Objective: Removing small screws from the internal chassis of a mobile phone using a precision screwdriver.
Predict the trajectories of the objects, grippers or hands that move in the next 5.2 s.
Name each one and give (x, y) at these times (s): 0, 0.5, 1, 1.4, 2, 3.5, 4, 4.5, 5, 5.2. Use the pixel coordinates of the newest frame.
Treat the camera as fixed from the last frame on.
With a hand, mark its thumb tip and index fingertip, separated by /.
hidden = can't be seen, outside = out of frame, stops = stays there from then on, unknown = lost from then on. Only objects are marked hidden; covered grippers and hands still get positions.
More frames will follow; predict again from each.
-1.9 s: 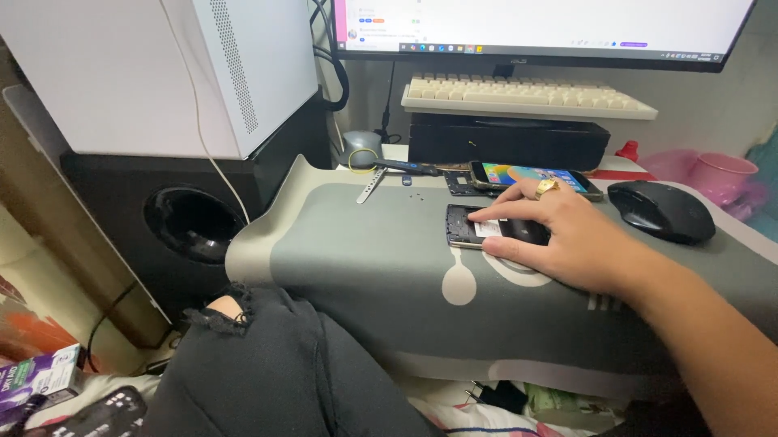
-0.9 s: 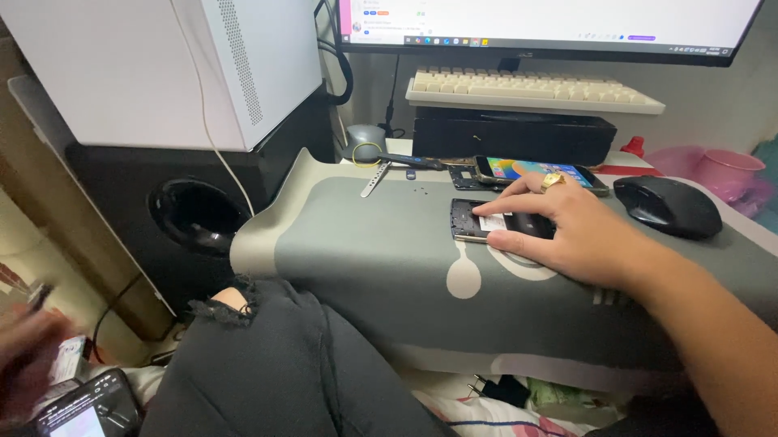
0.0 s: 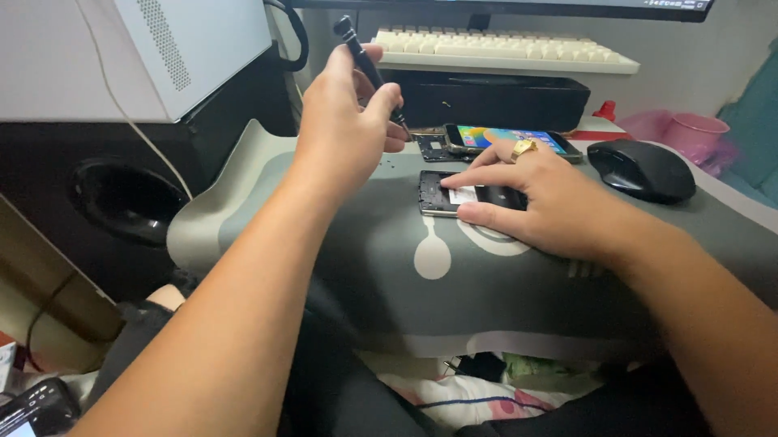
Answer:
black precision screwdriver: (376, 80) (383, 87) (385, 89) (384, 88) (383, 88) (409, 112) (431, 110) (427, 106) stops
left hand: (392, 86)/(385, 57) (396, 96)/(387, 66) (396, 98)/(388, 68) (394, 97)/(385, 64) (395, 96)/(386, 72) (415, 133)/(409, 55) (415, 134)/(451, 44) (431, 114)/(442, 42) (426, 115)/(438, 40) (428, 121)/(436, 41)

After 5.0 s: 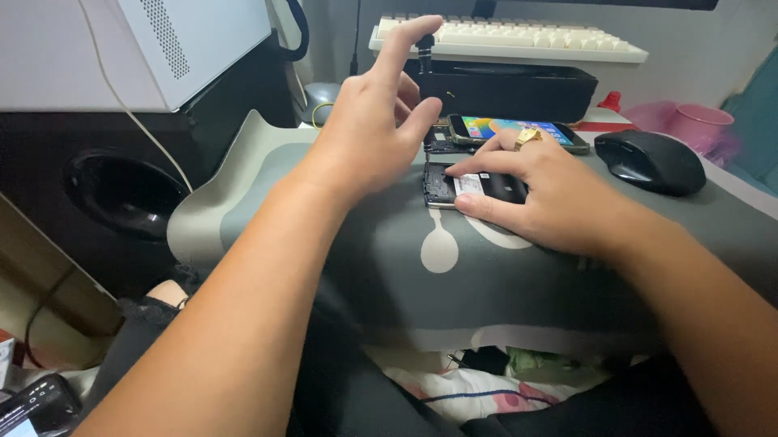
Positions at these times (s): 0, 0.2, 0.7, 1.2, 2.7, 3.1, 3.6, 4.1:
black precision screwdriver: (425, 95) (427, 95) (399, 85) (375, 79) (380, 72) stops
left hand: (429, 104)/(442, 26) (431, 111)/(440, 27) (411, 106)/(391, 60) (388, 86)/(371, 76) (396, 77)/(377, 58) (395, 74)/(377, 55) (394, 71)/(381, 57) (395, 70)/(383, 58)

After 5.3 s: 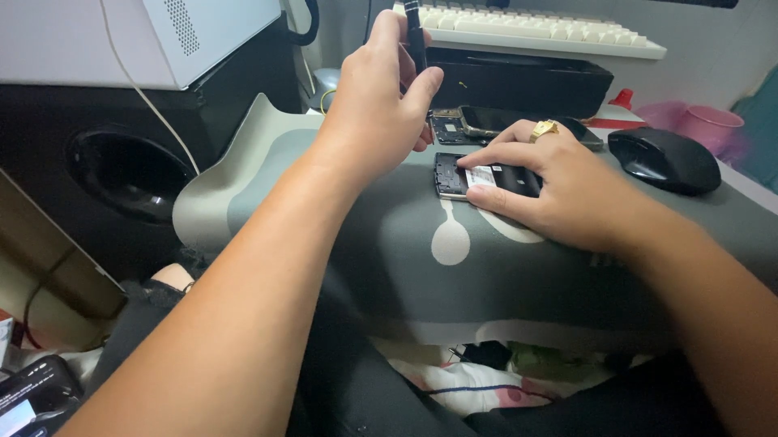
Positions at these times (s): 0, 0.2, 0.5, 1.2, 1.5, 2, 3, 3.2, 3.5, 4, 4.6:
black precision screwdriver: (421, 66) (422, 65) (422, 64) (419, 63) (404, 70) (434, 90) (455, 88) (459, 87) (453, 86) (451, 88) (407, 72)
left hand: (434, 72)/(423, 56) (436, 75)/(426, 55) (435, 76)/(426, 57) (432, 72)/(425, 56) (418, 77)/(398, 47) (440, 110)/(438, 28) (456, 101)/(477, 21) (456, 98)/(477, 22) (453, 97)/(472, 22) (451, 105)/(469, 20) (417, 85)/(402, 33)

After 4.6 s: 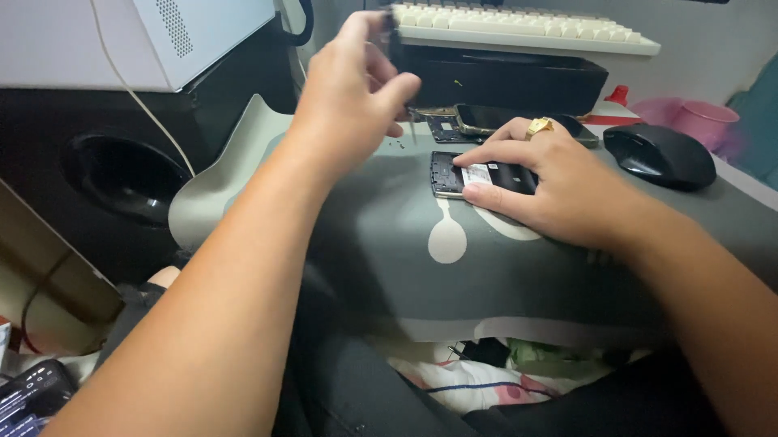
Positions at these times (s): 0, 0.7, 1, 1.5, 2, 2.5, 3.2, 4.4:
black precision screwdriver: (401, 70) (365, 60) (432, 91) (458, 96) (444, 96) (455, 94) (444, 98) (444, 96)
left hand: (411, 83)/(395, 31) (382, 64)/(363, 37) (443, 113)/(430, 32) (447, 127)/(477, 31) (456, 116)/(455, 33) (451, 102)/(469, 23) (451, 92)/(454, 24) (452, 122)/(456, 18)

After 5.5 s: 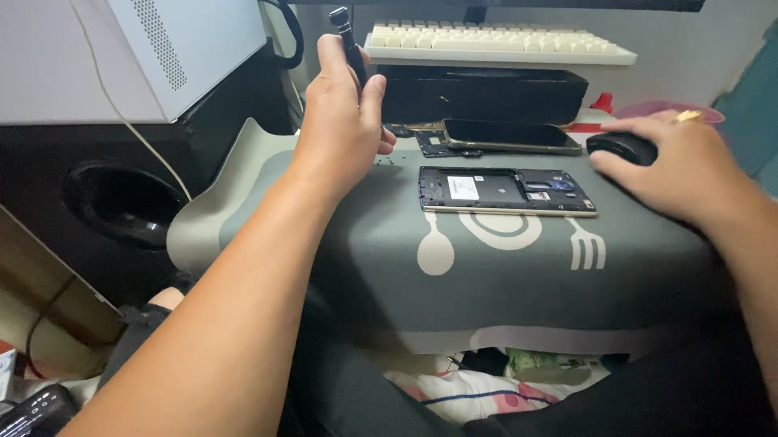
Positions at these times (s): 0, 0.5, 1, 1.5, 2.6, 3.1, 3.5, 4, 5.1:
black precision screwdriver: (361, 75) (360, 78) (363, 80) (368, 81) (369, 80) (391, 84) (413, 103) (420, 115) (434, 114)
left hand: (374, 78)/(360, 72) (375, 81)/(363, 74) (379, 83)/(367, 78) (383, 87)/(371, 78) (384, 89)/(367, 48) (403, 97)/(378, 23) (424, 121)/(411, 39) (429, 134)/(424, 56) (434, 117)/(446, 46)
right hand: (595, 157)/(602, 128) (606, 156)/(596, 131) (605, 155)/(597, 131) (598, 153)/(597, 129) (546, 134)/(543, 120) (473, 202)/(464, 176) (472, 201)/(455, 182) stops

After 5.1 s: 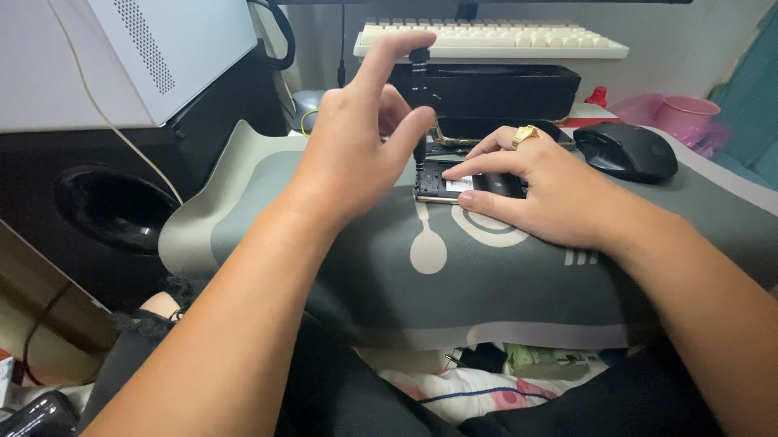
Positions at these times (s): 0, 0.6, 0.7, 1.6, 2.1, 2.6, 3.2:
black precision screwdriver: (419, 114) (415, 114) (416, 114) (415, 114) (370, 95) (365, 84) (375, 86)
left hand: (420, 117)/(429, 45) (421, 118)/(425, 47) (419, 121)/(426, 46) (423, 142)/(426, 43) (388, 105)/(368, 60) (380, 91)/(365, 78) (391, 94)/(377, 77)
right hand: (463, 200)/(445, 183) (463, 200)/(445, 183) (463, 200)/(444, 183) (463, 200)/(446, 182) (465, 204)/(447, 184) (464, 205)/(448, 183) (481, 186)/(467, 166)

